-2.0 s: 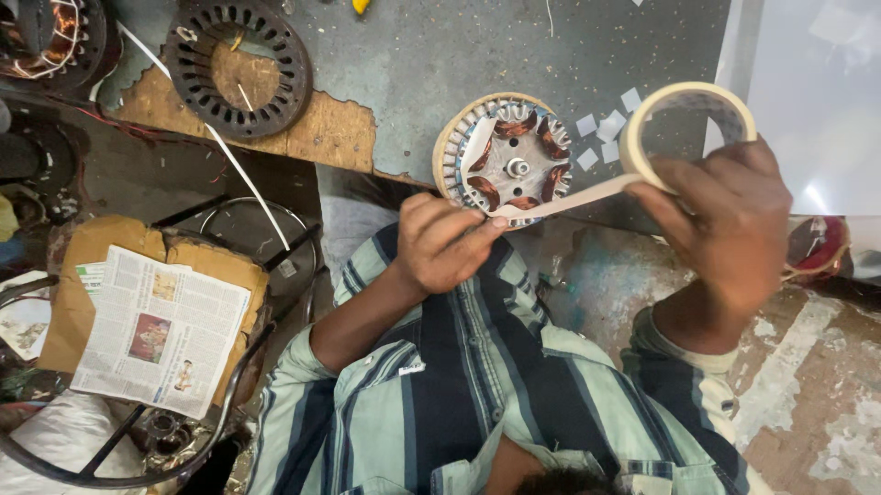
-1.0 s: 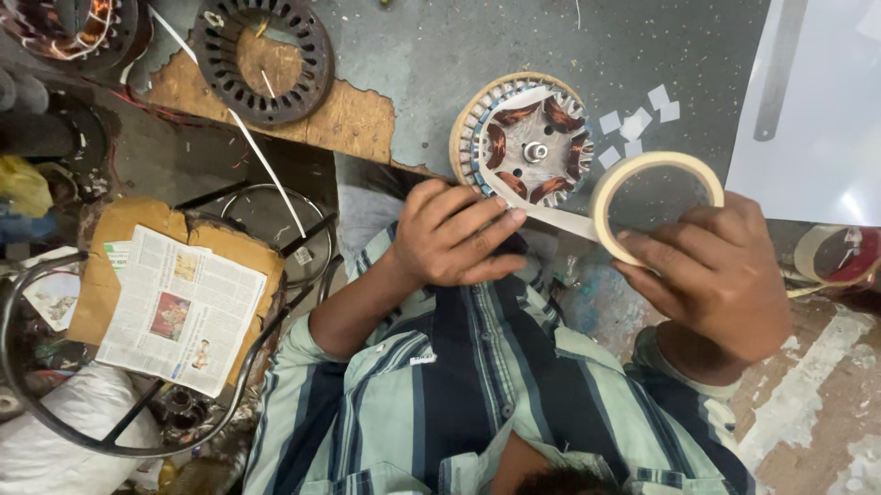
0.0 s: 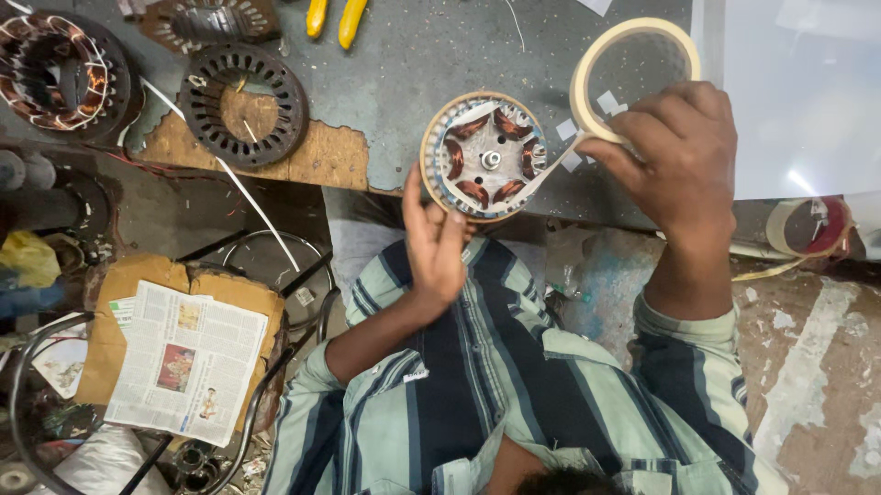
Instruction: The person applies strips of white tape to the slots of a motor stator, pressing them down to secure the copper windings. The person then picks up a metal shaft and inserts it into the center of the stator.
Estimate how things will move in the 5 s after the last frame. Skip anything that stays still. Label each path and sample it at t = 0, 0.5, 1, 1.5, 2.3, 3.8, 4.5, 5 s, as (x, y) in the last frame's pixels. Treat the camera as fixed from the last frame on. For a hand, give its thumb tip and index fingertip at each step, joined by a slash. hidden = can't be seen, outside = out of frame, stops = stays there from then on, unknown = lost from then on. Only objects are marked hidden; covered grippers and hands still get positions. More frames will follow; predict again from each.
copper-wound stator with shaft: (487, 158) (493, 150) (488, 156) (485, 153) (489, 146) (530, 122) (511, 127) (493, 115)
masking tape roll: (635, 85) (613, 170) (637, 144) (620, 104) (611, 138) (592, 81) (584, 86) (581, 85)
cream plastic cylindrical stand: (482, 155) (482, 144) (483, 148) (482, 152) (487, 143) hidden (492, 128) (495, 125)
left hand: (453, 211)/(416, 168) (484, 231)/(478, 206) (511, 242)/(502, 209) (462, 212)/(406, 176) (528, 240)/(523, 203) (550, 166)/(536, 128) (531, 158)/(525, 133) (529, 157)/(525, 143)
right hand: (583, 149)/(619, 130) (591, 229)/(598, 205) (585, 206)/(604, 177) (570, 163)/(588, 144) (556, 213)/(579, 168) (540, 142)/(553, 117) (538, 153)/(541, 118) (528, 157)/(540, 127)

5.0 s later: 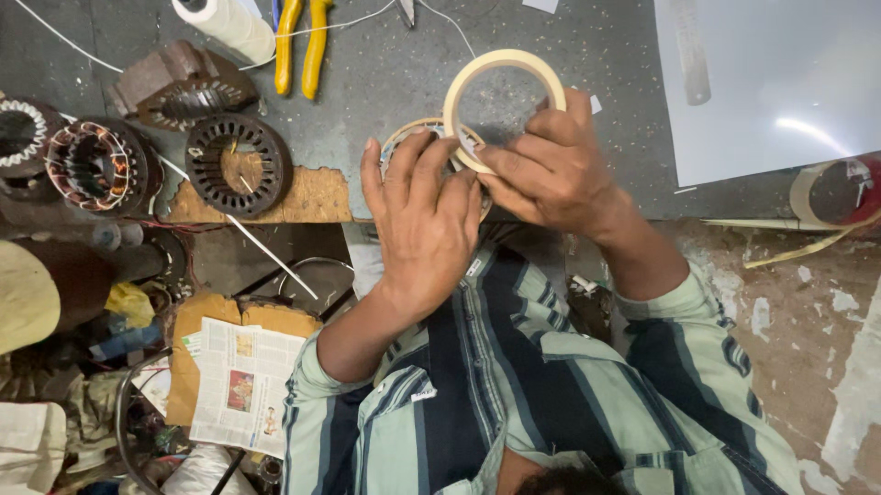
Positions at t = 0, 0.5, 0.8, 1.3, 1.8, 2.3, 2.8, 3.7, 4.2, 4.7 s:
copper-wound stator with shaft: (429, 154) (440, 164) (438, 164) (433, 179) (433, 180) (434, 186) (432, 190) (430, 189) (432, 181) (418, 190)
masking tape roll: (504, 111) (615, 83) (608, 95) stops
cream plastic cylindrical stand: (434, 162) (435, 173) (436, 170) (434, 183) (431, 182) (432, 189) (432, 192) (429, 191) (433, 185) (418, 197)
left hand: (474, 186)/(466, 174) (475, 183)/(466, 172) (475, 185)/(458, 146) (426, 248)/(407, 240) (450, 226)/(435, 223) (450, 228)/(439, 228) (456, 242)/(437, 221) (451, 243)/(440, 216) (471, 269)/(369, 208) (446, 249)/(423, 189)
right hand: (480, 183)/(482, 154) (580, 123)/(587, 92) (495, 167)/(476, 164) (495, 214)/(510, 175) (491, 204)/(492, 193) (485, 197)/(486, 195) (471, 210)/(481, 192) (456, 223)/(465, 209) (495, 176)/(486, 182) (453, 230)/(454, 196)

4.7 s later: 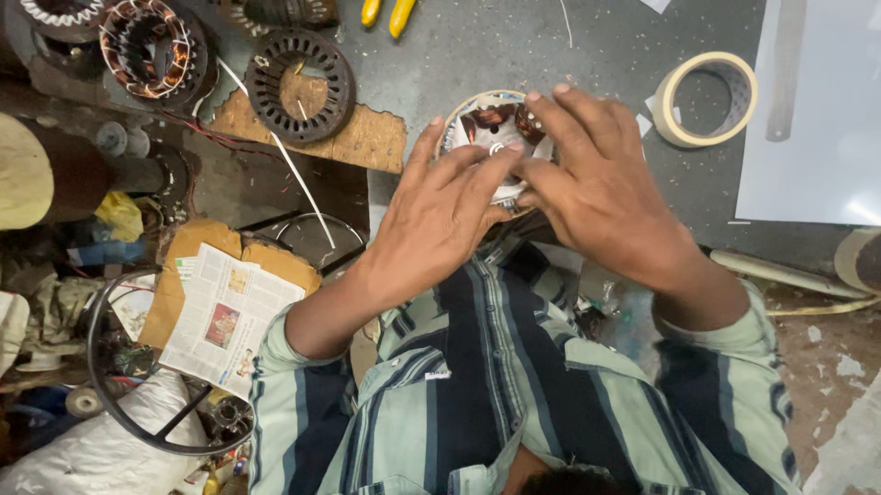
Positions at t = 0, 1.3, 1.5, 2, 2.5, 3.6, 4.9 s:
left hand: (508, 212)/(513, 141) (498, 213)/(504, 180) (498, 226)/(501, 194) (507, 234)/(455, 182) (505, 211)/(504, 188) (514, 201)/(473, 158) (496, 204)/(505, 188)
right hand: (517, 195)/(529, 160) (510, 205)/(534, 177) (521, 211)/(517, 196) (579, 158)/(590, 131) (535, 205)/(541, 196) (541, 204)/(579, 150) (535, 190)/(543, 179)

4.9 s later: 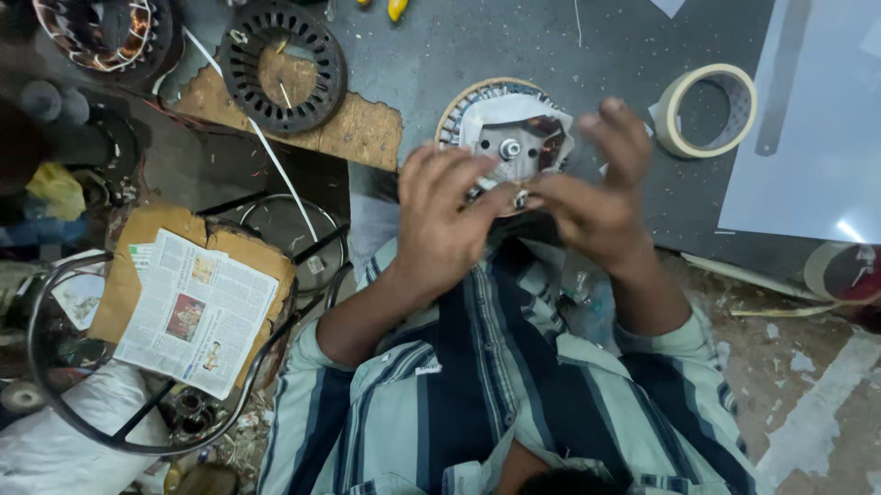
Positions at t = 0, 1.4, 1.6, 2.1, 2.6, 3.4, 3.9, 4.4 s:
copper-wound stator with shaft: (509, 146) (505, 142) (508, 140) (504, 136) (499, 122) (498, 120) (513, 111) (514, 120)
cream plastic cylindrical stand: (500, 142) (497, 135) (498, 133) (497, 135) (496, 121) (496, 118) (513, 112) (515, 123)
left hand: (494, 206)/(504, 190) (515, 206)/(511, 178) (515, 200)/(505, 172) (503, 214)/(492, 171) (506, 187)/(454, 131) (527, 163)/(521, 150) (531, 164)/(519, 136) (525, 153)/(523, 140)
right hand: (535, 193)/(545, 182) (516, 205)/(525, 188) (517, 198)/(528, 177) (580, 150)/(591, 130) (545, 180)/(557, 177) (549, 154)/(559, 138) (567, 122)/(528, 107) (577, 157)/(558, 142)

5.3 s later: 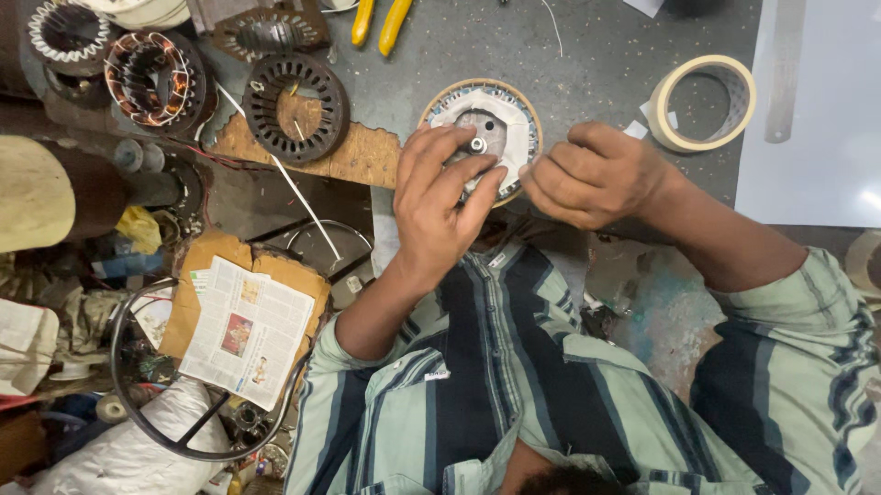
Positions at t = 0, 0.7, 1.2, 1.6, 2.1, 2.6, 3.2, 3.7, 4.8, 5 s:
copper-wound stator with shaft: (479, 140) (478, 141) (483, 131) (486, 135) (484, 125) (483, 121) (482, 121) (662, 50) (571, 226) (567, 226)
cream plastic cylindrical stand: (479, 142) (477, 139) (482, 131) (485, 134) (485, 125) (482, 122) (481, 121) (485, 35) (430, 42) (430, 42)
left hand: (499, 173)/(486, 157) (496, 206)/(488, 188) (499, 192)/(485, 159) (484, 201)/(491, 179) (482, 188)/(441, 108) (497, 185)/(490, 154) (402, 168)/(394, 137) (455, 86)/(451, 56) (524, 214)/(535, 203) (516, 210)/(528, 193)
right hand: (537, 172)/(524, 169) (518, 189)/(534, 170) (521, 180)/(503, 160) (527, 175)/(517, 169) (532, 167)/(529, 171) (518, 163)/(509, 144) (517, 226)/(537, 78) (609, 131)/outside (624, 257)/(571, 177) (570, 279)/(624, 161)

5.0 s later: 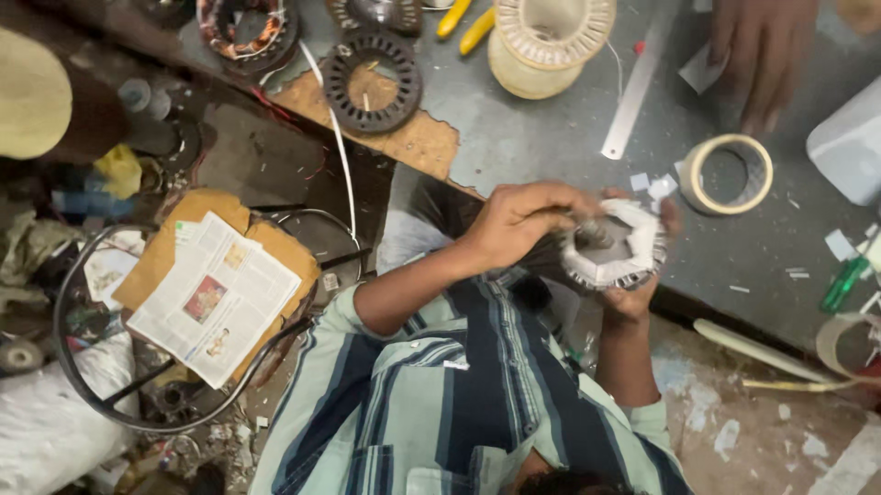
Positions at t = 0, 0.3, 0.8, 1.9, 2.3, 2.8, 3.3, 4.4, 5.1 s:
copper-wound stator with shaft: (613, 242) (572, 220) (536, 217) (533, 207) (554, 243) (529, 202) (531, 207) (529, 221) (520, 207)
thin red tape roll: (852, 346) (852, 346) (868, 331) (516, 187) (498, 205) stops
left hand: (565, 222)/(585, 207) (500, 190)/(513, 171) (480, 181)/(492, 170) (482, 211)/(490, 187) (498, 227)/(514, 226) (458, 188)/(464, 173) (512, 215)/(516, 199) (518, 205)/(517, 203) (188, 273)/(177, 136)
right hand: (601, 293)/(665, 202) (533, 257)/(597, 194) (823, 331)/(861, 315) (555, 236)/(567, 210) (565, 316)/(605, 184) (521, 248)/(552, 167) (537, 229)/(555, 178) (549, 225)/(554, 214) (599, 268)/(654, 197)

